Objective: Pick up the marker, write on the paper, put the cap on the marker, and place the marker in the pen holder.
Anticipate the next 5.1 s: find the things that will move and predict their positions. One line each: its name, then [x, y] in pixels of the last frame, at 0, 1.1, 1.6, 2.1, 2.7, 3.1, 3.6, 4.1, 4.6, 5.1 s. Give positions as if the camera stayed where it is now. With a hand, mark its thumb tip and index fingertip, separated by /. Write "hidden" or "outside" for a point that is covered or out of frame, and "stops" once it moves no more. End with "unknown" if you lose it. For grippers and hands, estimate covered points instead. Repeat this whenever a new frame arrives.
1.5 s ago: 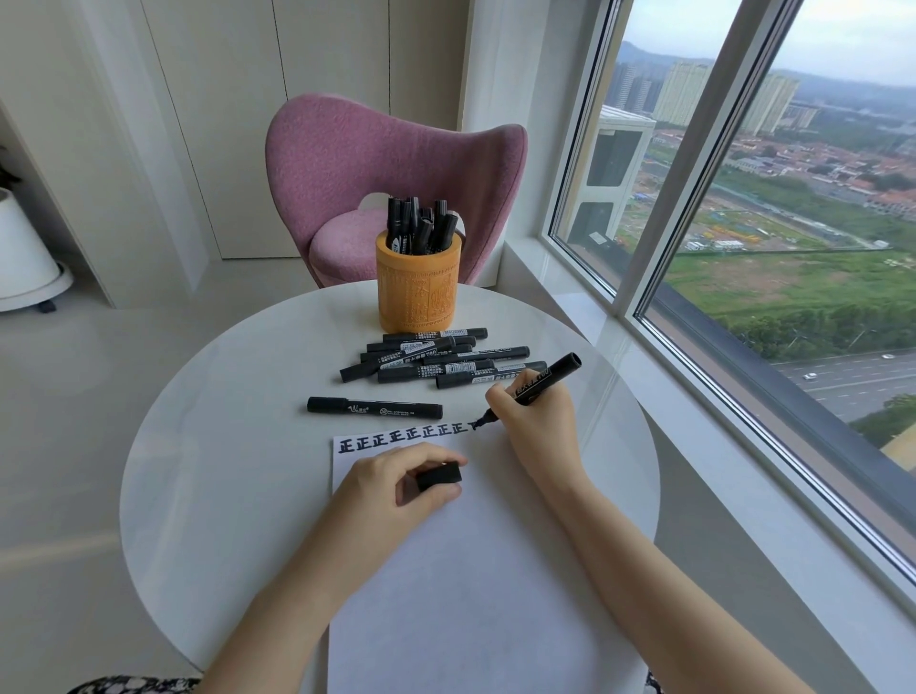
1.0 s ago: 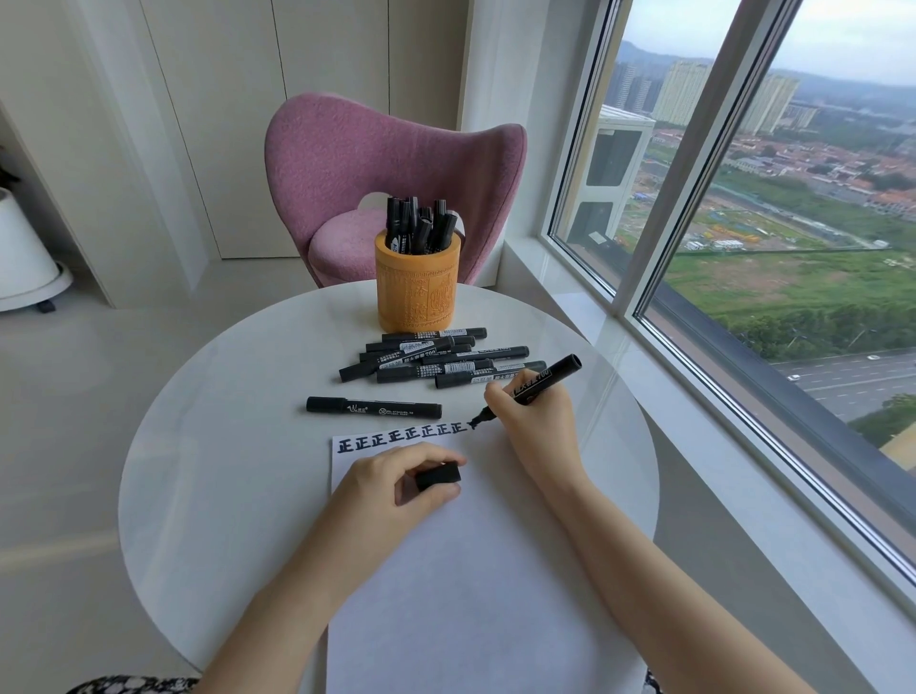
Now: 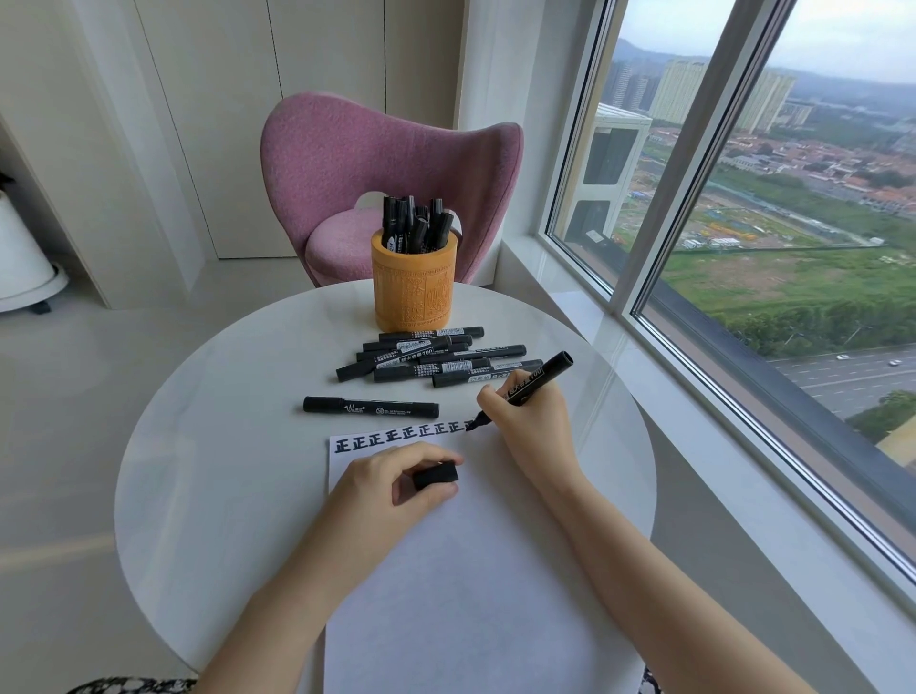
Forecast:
black marker: [524, 388] [539, 374] [546, 383] [501, 409] [459, 381] [419, 375] [429, 217] [410, 218] hidden hidden
black marker cap: [435, 474] [437, 472] [426, 440] [441, 445] hidden hidden hidden hidden hidden hidden
black marker: [371, 408] [371, 408] [371, 408] [371, 408] [371, 408] [371, 408] [371, 408] [371, 408] [381, 406] [371, 373]
left hand: [453, 486]/[465, 465] [456, 485]/[469, 462] [452, 451]/[430, 434] [470, 455]/[448, 438] [413, 396]/[416, 380] [405, 368]/[399, 347] [380, 396]/[390, 377] [368, 399]/[379, 379] [366, 402]/[373, 374] [365, 383]/[371, 371]
right hand: [487, 391]/[507, 407] [493, 366]/[517, 388] [508, 359]/[509, 384] [472, 386]/[511, 422] [446, 355]/[463, 403] [417, 390]/[418, 378] [421, 218]/[435, 198] [409, 222]/[406, 180] [415, 239]/[405, 193] [467, 280]/[458, 279]

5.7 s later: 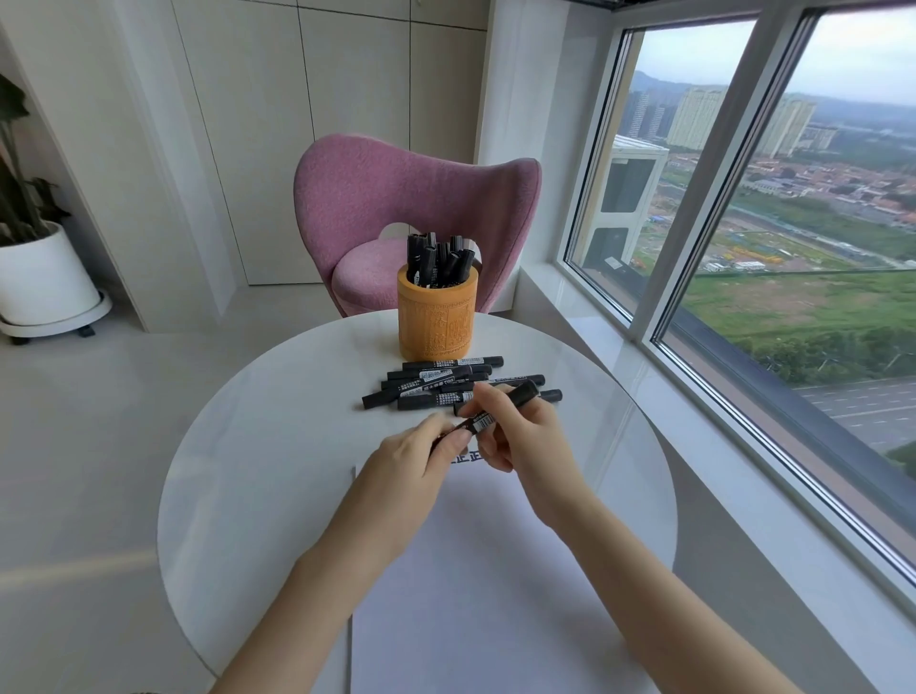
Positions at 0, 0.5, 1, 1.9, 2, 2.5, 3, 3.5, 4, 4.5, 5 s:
black marker: [485, 418] [501, 429] [506, 428] [561, 413] [560, 415] [560, 419] stops
left hand: [462, 424]/[458, 447] [473, 432]/[472, 473] [477, 432]/[476, 471] [501, 524]/[515, 503] stops
right hand: [479, 389]/[467, 421] [486, 396]/[482, 435] [489, 394]/[483, 429] [514, 395]/[551, 425] [522, 403]/[545, 429] [527, 416]/[536, 431] stops

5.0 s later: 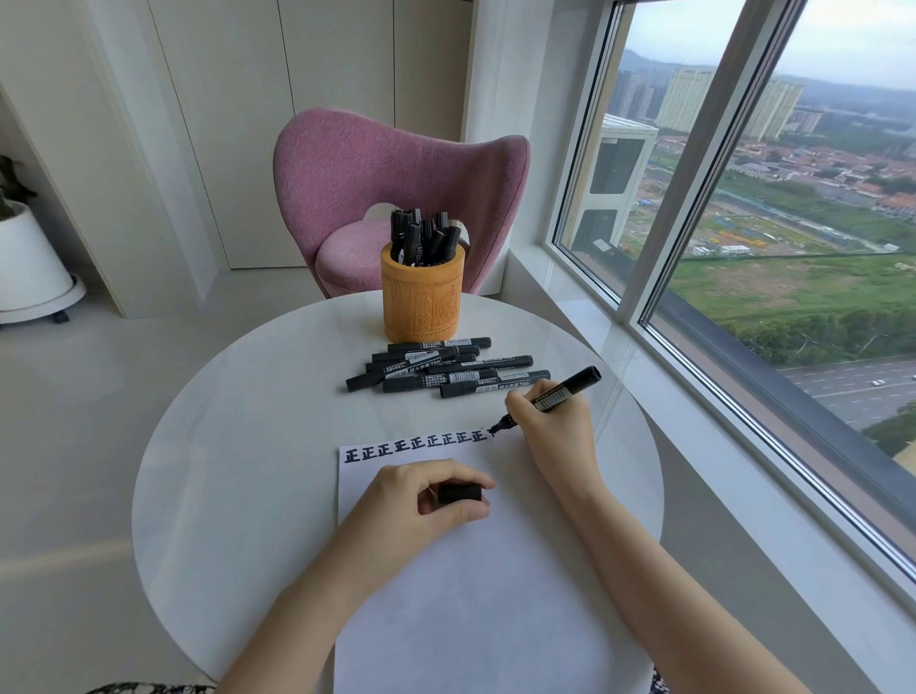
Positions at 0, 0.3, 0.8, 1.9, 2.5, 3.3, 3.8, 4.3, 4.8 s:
black marker: [548, 399] [545, 400] [546, 400] [559, 390] [547, 399] [493, 398] [434, 371] [458, 243] [438, 234]
black marker cap: [459, 492] [460, 493] [460, 492] [462, 487] [436, 445] [435, 425] hidden hidden hidden
left hand: [490, 506]/[500, 484] [489, 506]/[500, 484] [490, 507]/[500, 483] [490, 499]/[501, 476] [467, 448]/[449, 434] [470, 424]/[459, 411] [428, 365]/[416, 368] [410, 319]/[411, 306] [400, 286]/[390, 245]
right hand: [513, 399]/[529, 414] [512, 401]/[530, 412] [512, 402]/[528, 414] [524, 394]/[540, 407] [494, 378]/[550, 408] [447, 377]/[479, 406] [434, 385]/[435, 364] [455, 235]/[469, 213] [438, 231]/[442, 208]

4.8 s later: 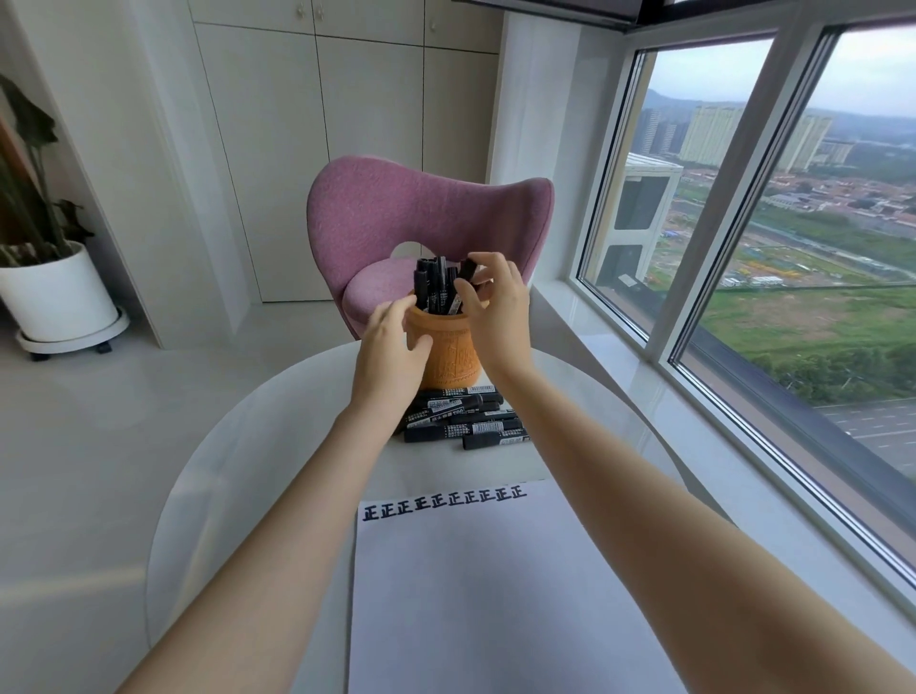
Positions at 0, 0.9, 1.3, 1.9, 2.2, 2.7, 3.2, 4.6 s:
black marker: [501, 438] [501, 438] [517, 448] [515, 461] [557, 470] [551, 493] [625, 470] [597, 469]
left hand: [424, 334]/[415, 294] [448, 422]/[463, 411] [456, 445]/[471, 436] [461, 447]/[466, 438] [500, 462]/[505, 452] [516, 479]/[508, 501] [535, 545]/[542, 528] [531, 562]/[548, 542]
right hand: [463, 280]/[467, 258] [496, 411]/[491, 406] [498, 440]/[504, 424] [520, 423]/[528, 437] [506, 418]/[522, 447] [503, 438]/[525, 464] [547, 420]/[575, 457] [553, 454]/[567, 477]

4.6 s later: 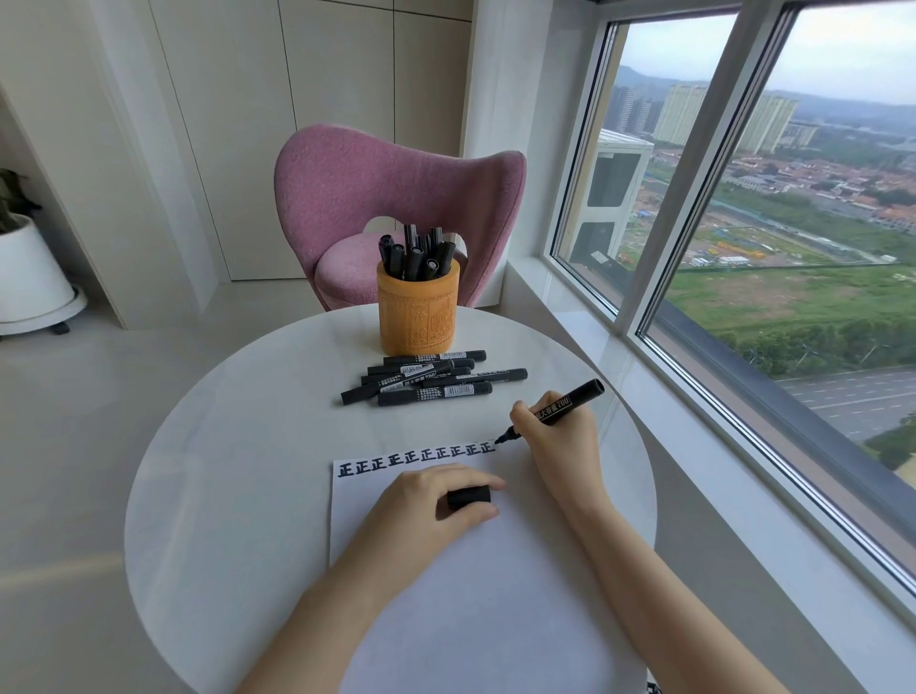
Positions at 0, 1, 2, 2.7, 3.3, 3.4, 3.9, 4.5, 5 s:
black marker: [552, 411] [556, 412] [557, 411] [559, 411] [562, 411] [563, 411] [569, 408] [568, 406] [510, 431]
black marker cap: [469, 498] [468, 498] [468, 498] [467, 499] [468, 498] [469, 497] [466, 490] [444, 460] [451, 460]
left hand: [497, 506]/[513, 487] [496, 506]/[512, 487] [496, 507]/[511, 490] [496, 507]/[511, 487] [496, 508]/[510, 488] [495, 507]/[511, 489] [496, 501]/[512, 476] [480, 462]/[472, 435] [484, 465]/[454, 453]
right hand: [520, 411]/[533, 433] [523, 416]/[539, 426] [523, 414]/[533, 425] [523, 415]/[538, 427] [528, 417]/[540, 423] [530, 417]/[542, 424] [534, 413]/[553, 422] [515, 389]/[559, 415] [473, 414]/[505, 439]

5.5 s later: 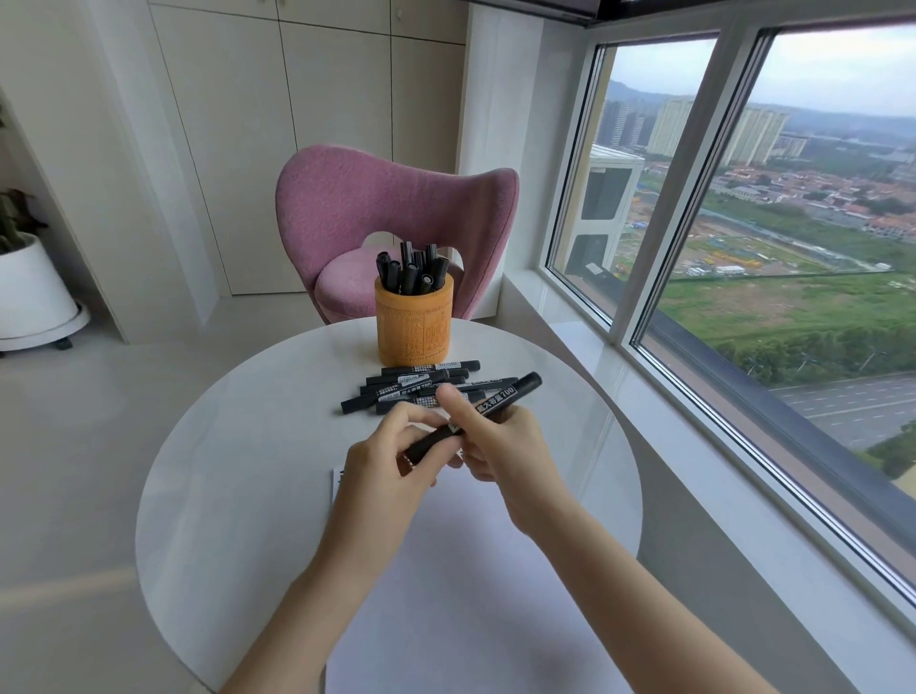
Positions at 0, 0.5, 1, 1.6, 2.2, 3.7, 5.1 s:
black marker: [474, 416] [439, 382] [487, 257] [437, 259] hidden hidden hidden
black marker: [419, 403] [419, 403] [419, 403] [419, 403] [419, 403] [466, 401] [572, 405]
left hand: [460, 439]/[449, 431] [434, 372]/[426, 380] [392, 302]/[376, 275] [398, 281]/[379, 254] [392, 293]/[377, 267] [436, 415]/[437, 419] [505, 489]/[524, 485]
right hand: [439, 391]/[467, 440] [432, 392]/[438, 377] [483, 252]/[495, 250] [437, 257]/[441, 234] [447, 288]/[442, 258] [471, 382]/[482, 408] [534, 386]/[529, 411]

